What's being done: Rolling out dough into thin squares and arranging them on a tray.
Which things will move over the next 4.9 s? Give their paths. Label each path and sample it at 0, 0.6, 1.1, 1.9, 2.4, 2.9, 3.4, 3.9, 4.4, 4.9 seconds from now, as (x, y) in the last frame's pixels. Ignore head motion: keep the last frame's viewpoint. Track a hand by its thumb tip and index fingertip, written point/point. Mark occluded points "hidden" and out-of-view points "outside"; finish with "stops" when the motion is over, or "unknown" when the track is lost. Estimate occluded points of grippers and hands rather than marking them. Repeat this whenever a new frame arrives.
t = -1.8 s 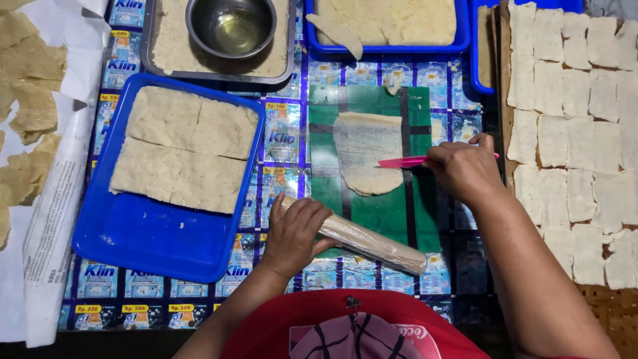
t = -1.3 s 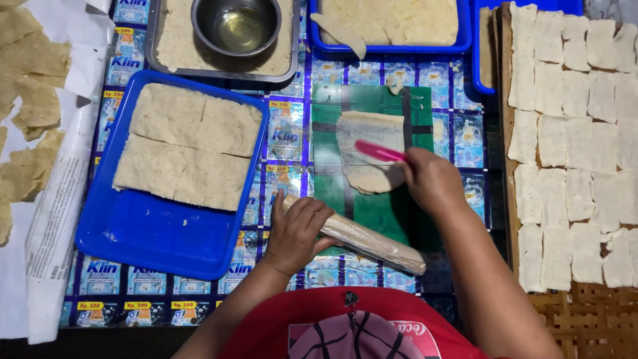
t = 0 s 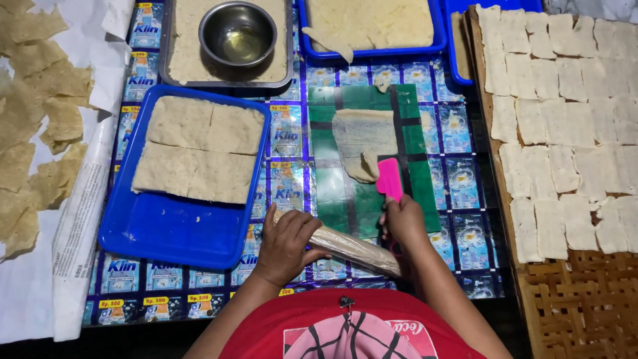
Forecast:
pink plastic spatula: (393, 194) (371, 191) (357, 161) (373, 201) (380, 168) (380, 139) (379, 125) (382, 108) (354, 134) (439, 101)
right hand: (389, 200)/(386, 205) (369, 196)/(375, 203) (356, 167)/(362, 171) (393, 213)/(373, 200) (397, 175)/(378, 163) (395, 147)/(378, 139) (387, 138)/(377, 126) (388, 114)/(383, 108) (361, 140)/(359, 134) (448, 102)/(445, 103)

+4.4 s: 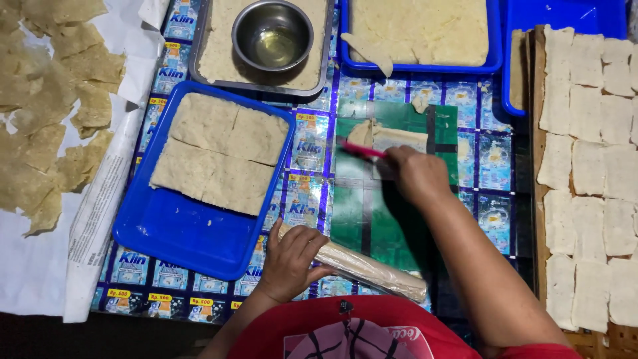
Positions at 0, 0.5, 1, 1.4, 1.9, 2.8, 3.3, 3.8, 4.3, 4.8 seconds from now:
pink plastic spatula: (381, 154) (483, 131) (482, 151) (457, 149) (415, 150) (477, 185) (466, 195) (452, 198) (463, 205) (453, 208)
thin piece of dough: (399, 147) (399, 147) (399, 147) (399, 147) (399, 147) (413, 166) (413, 163) (416, 164) (399, 168) (348, 165)
left hand: (338, 271)/(326, 238) (337, 272)/(327, 240) (338, 271)/(327, 239) (338, 272)/(327, 239) (339, 279)/(327, 239) (397, 168)/(404, 162) (401, 162)/(408, 160) (401, 154)/(402, 153) (397, 156)/(393, 157) (327, 152)/(321, 152)
right hand: (387, 162)/(386, 154) (493, 133)/(489, 133) (476, 151)/(480, 154) (460, 148)/(459, 153) (427, 156)/(423, 150) (472, 188)/(453, 202) (442, 195)/(438, 208) (419, 196)/(416, 208) (426, 203)/(425, 214) (427, 212)/(456, 197)

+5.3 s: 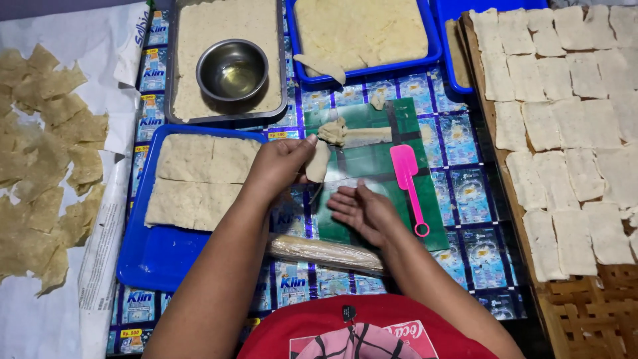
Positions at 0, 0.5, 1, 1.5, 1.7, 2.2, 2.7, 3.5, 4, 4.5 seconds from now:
pink plastic spatula: (410, 184) (410, 184) (410, 184) (410, 184) (410, 184) (412, 181) (341, 133) hidden hidden (457, 160)
plastic-wrapped rolling pin: (324, 253) (324, 253) (324, 253) (324, 253) (324, 253) (324, 253) (340, 254) (366, 144) (370, 133) (372, 145)
thin piece of dough: (318, 163) (362, 194) (403, 204) (367, 134) (366, 130) (367, 134) (363, 134) (367, 123) stops
left hand: (313, 141)/(314, 153) (349, 161)/(348, 169) (384, 183)/(381, 186) (351, 133)/(362, 124) (356, 130)/(362, 118) (354, 138)/(355, 124) (347, 219)/(333, 196) (359, 161)/(351, 132) (339, 119)/(336, 118) (350, 139)/(338, 115)
right hand: (360, 182)/(340, 188) (418, 180)/(384, 196) (428, 214)/(429, 196) (387, 133)/(373, 125) (371, 135)/(367, 127) (416, 210)/(424, 208) (348, 164)/(343, 144) (392, 129)/(409, 139) (395, 117)/(399, 116) (392, 135)/(399, 108)

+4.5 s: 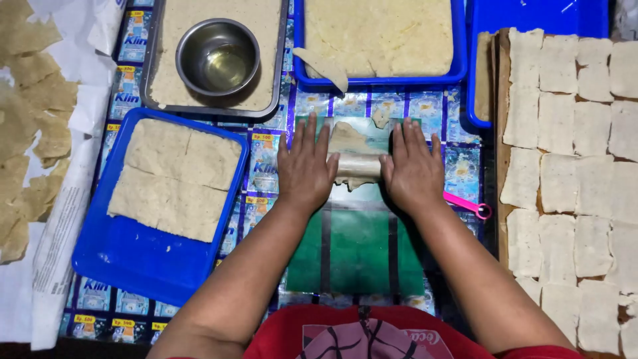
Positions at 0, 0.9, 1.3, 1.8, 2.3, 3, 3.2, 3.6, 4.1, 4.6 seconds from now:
pink plastic spatula: (451, 198) (393, 140) (371, 156) (438, 189) (439, 183) stops
plastic-wrapped rolling pin: (359, 166) (328, 216) (312, 190) (329, 168) (341, 178) (383, 169) (368, 181) (345, 193) (327, 149) (336, 163)
thin piece of dough: (353, 155) (353, 155) (345, 164) (353, 172) stops
left hand: (335, 155)/(326, 125) (301, 223)/(300, 204) (287, 211)/(271, 196) (302, 180)/(293, 150) (336, 149)/(338, 137) (415, 128)/(419, 102) (390, 142)/(391, 131) (316, 202)/(311, 180) (293, 127)/(287, 96) (304, 128)/(292, 98)
right hand: (384, 157)/(397, 126) (402, 141)/(404, 147) (388, 155)/(382, 155) (446, 176)/(446, 173) (353, 226)/(371, 191) (374, 222)/(401, 199) (375, 237)/(392, 216) (378, 205)/(373, 170) (356, 130)/(377, 102) (373, 132)/(379, 111)

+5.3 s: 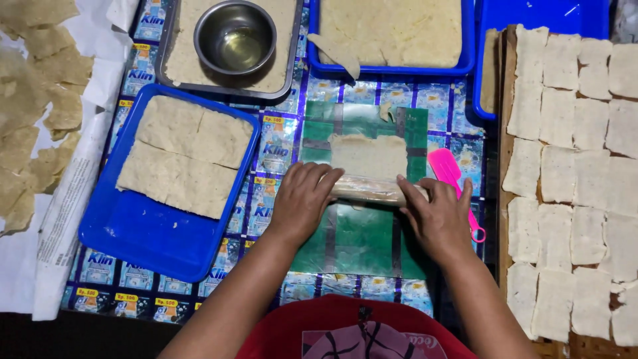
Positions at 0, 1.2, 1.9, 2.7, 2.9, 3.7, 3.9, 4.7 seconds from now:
pink plastic spatula: (454, 187) (454, 187) (454, 187) (457, 183) (444, 197) (405, 218) (404, 209) (430, 226)
plastic-wrapped rolling pin: (366, 189) (364, 133) (358, 167) (349, 235) (330, 272) (328, 263) (323, 261) (323, 258)
left hand: (336, 196)/(342, 170) (333, 91)/(327, 61) (340, 117)/(324, 94) (324, 243)/(318, 216) (316, 242)/(305, 231) (311, 232)/(302, 225) stops
right hand: (402, 211)/(400, 178) (392, 99)/(408, 75) (387, 126)/(403, 105) (455, 204)/(472, 177) (444, 209)/(451, 207) (402, 231)/(411, 229) (402, 221)/(410, 220) (430, 246)/(432, 224)

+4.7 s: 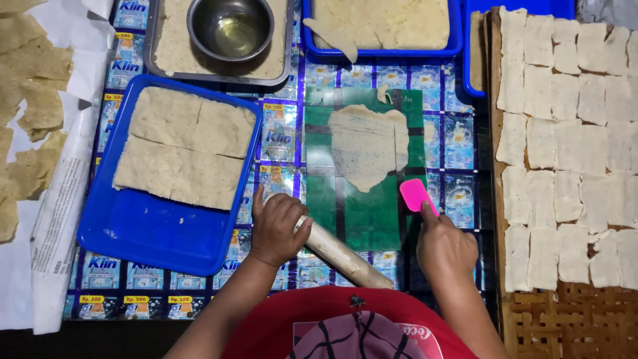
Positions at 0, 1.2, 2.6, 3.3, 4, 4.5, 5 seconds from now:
pink plastic spatula: (425, 208) (432, 140) (418, 183) (382, 203) (354, 204) (360, 203) (353, 161)
plastic-wrapped rolling pin: (329, 247) (333, 251) (327, 254) (329, 253) (321, 249) (320, 246) (317, 242)
right hand: (426, 227)/(426, 206) (441, 152)/(426, 137) (411, 186)/(417, 195) (381, 206)/(384, 211) (351, 207)/(357, 210) (360, 205)/(365, 208) (353, 163)/(359, 164)

